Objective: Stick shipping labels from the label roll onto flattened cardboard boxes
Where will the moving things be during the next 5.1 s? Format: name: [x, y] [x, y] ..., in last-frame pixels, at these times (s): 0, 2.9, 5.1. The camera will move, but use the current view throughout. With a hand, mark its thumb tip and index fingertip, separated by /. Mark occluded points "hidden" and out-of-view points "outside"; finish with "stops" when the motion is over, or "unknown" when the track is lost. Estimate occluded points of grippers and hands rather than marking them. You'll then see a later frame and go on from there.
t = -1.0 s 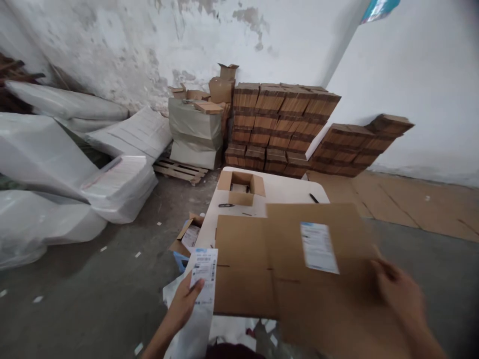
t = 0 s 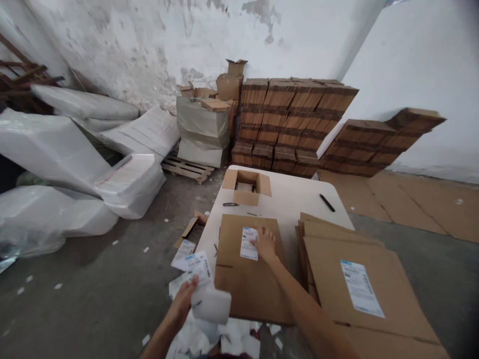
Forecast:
strip of white shipping labels: [202, 284] [216, 291] [215, 271]
left hand: [199, 274]/[204, 276] [217, 286]/[219, 276] [209, 256]/[213, 258]
right hand: [253, 238]/[257, 227] [379, 265]/[382, 270] [234, 286]/[228, 289]

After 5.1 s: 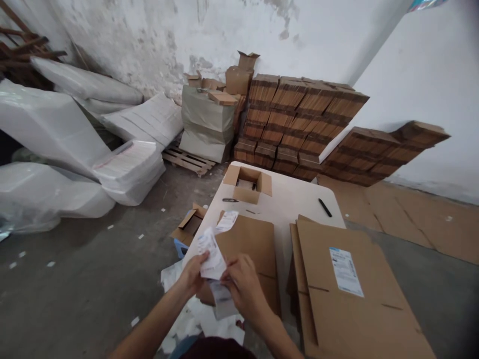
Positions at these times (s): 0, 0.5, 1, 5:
strip of white shipping labels: [213, 264] [201, 256] [199, 269] hidden
flattened cardboard box: [247, 259] [247, 259] [262, 265] hidden
white shipping label: [212, 257] [244, 241] [250, 237] hidden
left hand: [207, 250]/[211, 252] [203, 257]/[206, 258] [202, 266]/[205, 265] unknown
right hand: [232, 280]/[226, 283] [246, 254]/[249, 236] [291, 257]/[301, 255] [246, 244]/[249, 232]

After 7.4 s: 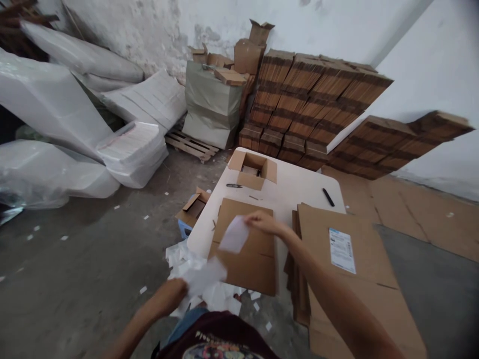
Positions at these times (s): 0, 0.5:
white shipping label: [234, 234] [245, 228]
right hand: [244, 220]/[242, 228] [247, 245]/[242, 230]

